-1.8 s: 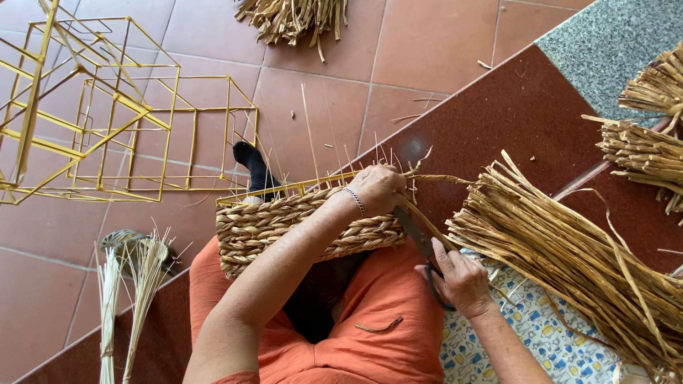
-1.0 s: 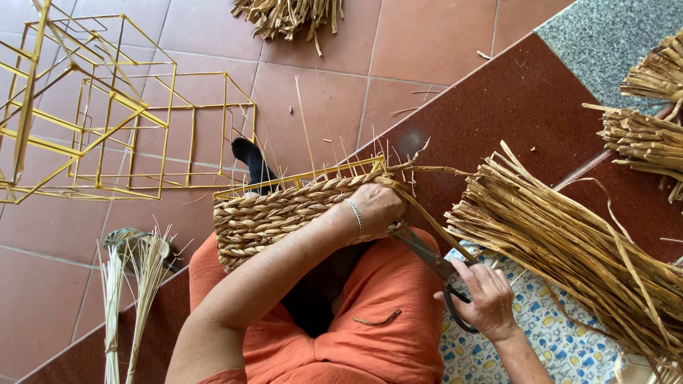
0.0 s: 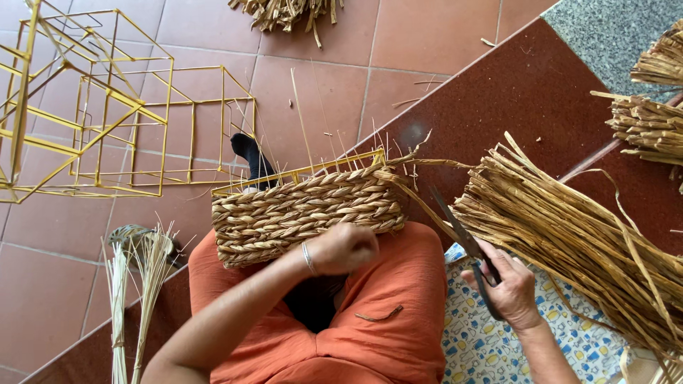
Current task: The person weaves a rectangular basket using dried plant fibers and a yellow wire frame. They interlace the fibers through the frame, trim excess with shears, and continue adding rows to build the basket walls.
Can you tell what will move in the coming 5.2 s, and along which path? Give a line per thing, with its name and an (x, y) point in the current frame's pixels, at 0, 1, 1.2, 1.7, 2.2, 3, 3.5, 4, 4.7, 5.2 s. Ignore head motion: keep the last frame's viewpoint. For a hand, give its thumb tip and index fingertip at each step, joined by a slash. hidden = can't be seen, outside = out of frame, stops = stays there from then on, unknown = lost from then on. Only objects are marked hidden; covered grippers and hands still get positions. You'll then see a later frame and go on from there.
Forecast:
woven basket with yellow wire frame: (307, 211) (307, 211) (307, 211) (307, 211) (307, 211) (436, 198) (479, 191) (501, 184) (514, 185) (489, 201)
large black-handled shears: (473, 251) (447, 172) (437, 161) (435, 160) (464, 189) (642, 249) outside (656, 277) outside outside
left hand: (372, 253)/(377, 249) (399, 220)/(403, 228) (400, 220)/(404, 229) (403, 217)/(406, 222) (433, 224)/(434, 230) (425, 256)/(428, 250) (446, 256)/(442, 237) (428, 237)/(412, 223) (441, 210)/(420, 189) (445, 213)/(427, 203)
right hand: (463, 274)/(478, 241) (478, 214)/(459, 217) (468, 205)/(453, 213) (465, 206)/(462, 215) (483, 214)/(475, 215) (629, 243)/(578, 235) (635, 272)/(595, 240) (603, 269)/(584, 238) (604, 283)/(590, 250) (675, 295)/outside

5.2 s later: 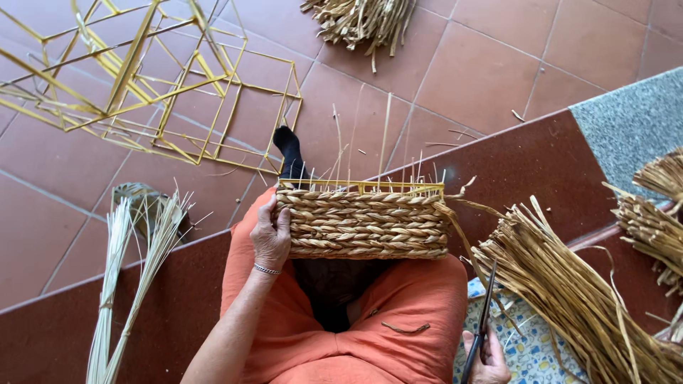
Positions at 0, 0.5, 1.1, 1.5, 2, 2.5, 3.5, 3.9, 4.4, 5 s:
woven basket with yellow wire frame: (361, 222) (365, 238) (338, 242) (313, 243) (308, 249) (274, 270) (193, 286) (202, 279) (195, 286) (205, 295)
large black-handled shears: (481, 329) outside outside stops
left hand: (287, 209)/(275, 196) (399, 215)/(401, 211) (411, 201)/(394, 211) (385, 196)/(375, 198) (260, 221)/(267, 222) (258, 250)/(263, 249) (281, 234)/(284, 239) (277, 243)/(286, 241) (278, 261)/(275, 252) (284, 263)/(285, 247)
right hand: (468, 330)/(486, 317) (458, 374)/(472, 369) (446, 380)/(453, 378) (456, 365)/(459, 365) (414, 274)/(422, 247) (428, 294)/(423, 290) (254, 284)/(254, 271) (298, 258)/(300, 249) (323, 272)/(327, 271) (322, 260)/(327, 254)

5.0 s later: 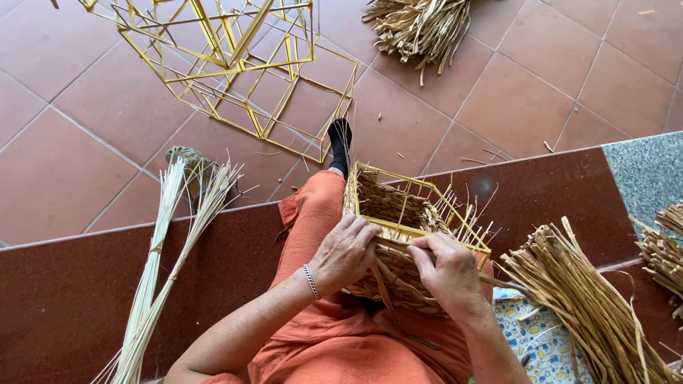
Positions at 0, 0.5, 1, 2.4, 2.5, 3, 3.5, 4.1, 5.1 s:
woven basket with yellow wire frame: (413, 243) (414, 242) (418, 243) (416, 249) (419, 251) (413, 247) (408, 243) (404, 240) (400, 222)
large black-handled shears: (523, 363) (523, 363) (523, 363) (523, 363) (523, 363) outside outside outside (448, 278)
left hand: (372, 246)/(377, 232) (377, 251)/(377, 236) (376, 261)/(386, 225) (377, 240)/(373, 234) (379, 242)/(376, 229) (405, 312)/(423, 289) (390, 314)/(404, 301) (368, 308)/(366, 302) (367, 300)/(366, 291)
right hand: (410, 249)/(414, 244) (400, 253)/(414, 255) (396, 250)/(406, 248) (453, 299)/(463, 300) (460, 315)/(466, 317) outside outside outside (451, 316)/(458, 267)

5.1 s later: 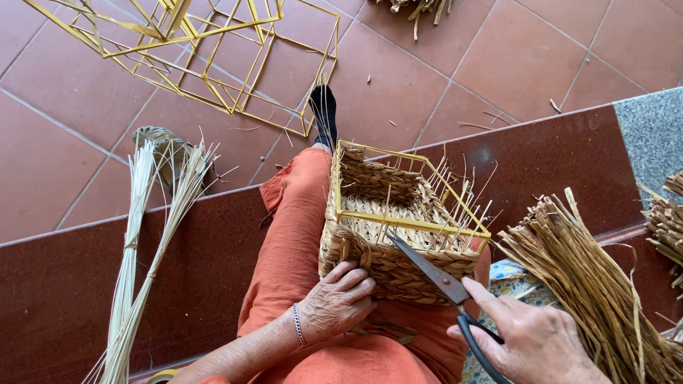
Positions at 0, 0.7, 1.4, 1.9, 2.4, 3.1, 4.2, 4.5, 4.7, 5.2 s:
woven basket with yellow wire frame: (402, 224) (399, 221) (392, 226) (390, 228) (387, 230) (385, 229) (388, 222) (385, 216) stops
large black-handled shears: (457, 294) (439, 292) (478, 312) (452, 297) (444, 296) (479, 315) (445, 273) (415, 251) (406, 248) (436, 255)
left hand: (368, 312)/(367, 303) (363, 310)/(365, 301) (358, 310)/(362, 302) (358, 309)/(355, 303) (357, 307)/(352, 300) (358, 308)/(352, 301) (358, 301)/(353, 295) (356, 300)/(352, 292) (354, 301)/(353, 293) (361, 298)/(351, 292)
right hand: (460, 333)/(467, 275) (433, 310)/(454, 295) (468, 346)/(486, 298) (447, 318)/(467, 290) (444, 310)/(455, 293) (467, 339)/(490, 305) (436, 305)/(461, 260) (400, 282)/(424, 234) (392, 271)/(420, 231) (427, 282)/(444, 245)

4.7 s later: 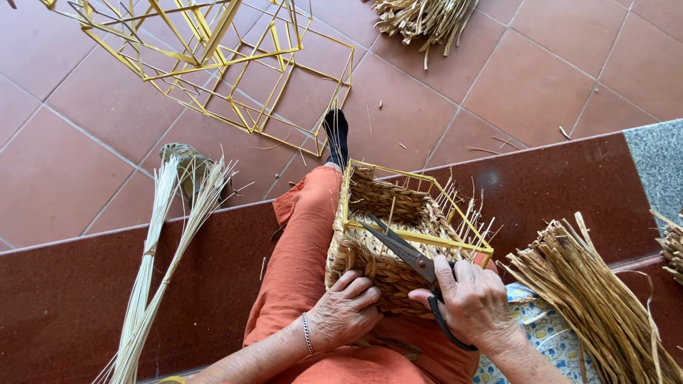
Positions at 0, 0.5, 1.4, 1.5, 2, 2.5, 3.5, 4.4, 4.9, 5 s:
woven basket with yellow wire frame: (406, 239) (403, 236) (408, 248) (405, 247) (415, 240) (417, 236) (412, 223) (408, 225) stops
large black-handled shears: (427, 272) (456, 280) outside (491, 382) (495, 365) stops
left hand: (374, 322)/(374, 315) (383, 320)/(372, 313) (361, 251)/(359, 242) (364, 248)/(361, 239) (377, 229)/(374, 221) (385, 235)/(380, 231) (362, 198)/(363, 194) (372, 205)/(365, 205) (431, 237)/(427, 236) (434, 241)/(435, 242)
right hand: (414, 294)/(441, 255) (448, 307)/(465, 270) (487, 365)/(499, 361) (493, 354)/(503, 348) (359, 292)/(379, 270) (430, 309)/(433, 293) (394, 255)/(383, 233) (373, 248)/(373, 233) (394, 245)/(397, 234) (409, 245)/(414, 231)

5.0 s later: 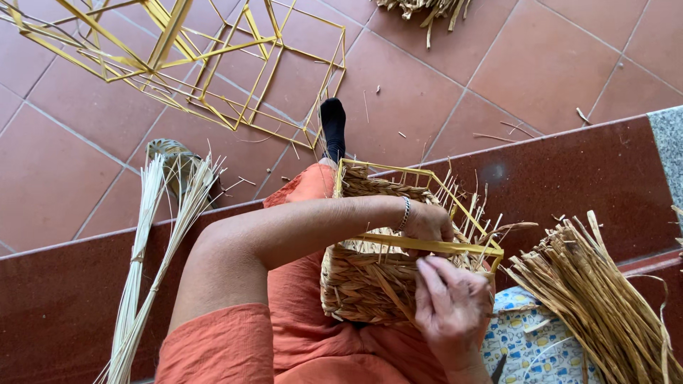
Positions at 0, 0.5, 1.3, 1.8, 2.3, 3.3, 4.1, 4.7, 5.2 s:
woven basket with yellow wire frame: (409, 245) (408, 245) (408, 249) (411, 254) (413, 255) (414, 263) (411, 256) stops
left hand: (440, 256)/(441, 255) (450, 250)/(457, 248) (363, 257)/(375, 238) (381, 271)/(380, 240) (378, 266)/(382, 257) (374, 290)/(378, 282) (407, 260)/(422, 256) (401, 234)/(398, 225) (373, 184)/(372, 172)
right hand: (412, 275)/(418, 263) (414, 270)/(425, 250) (402, 231)/(417, 239) (428, 279)/(433, 291) (395, 303)/(412, 276) (405, 261)/(422, 265) (403, 262)/(434, 227) (399, 273)/(387, 258) (398, 270)/(388, 260)

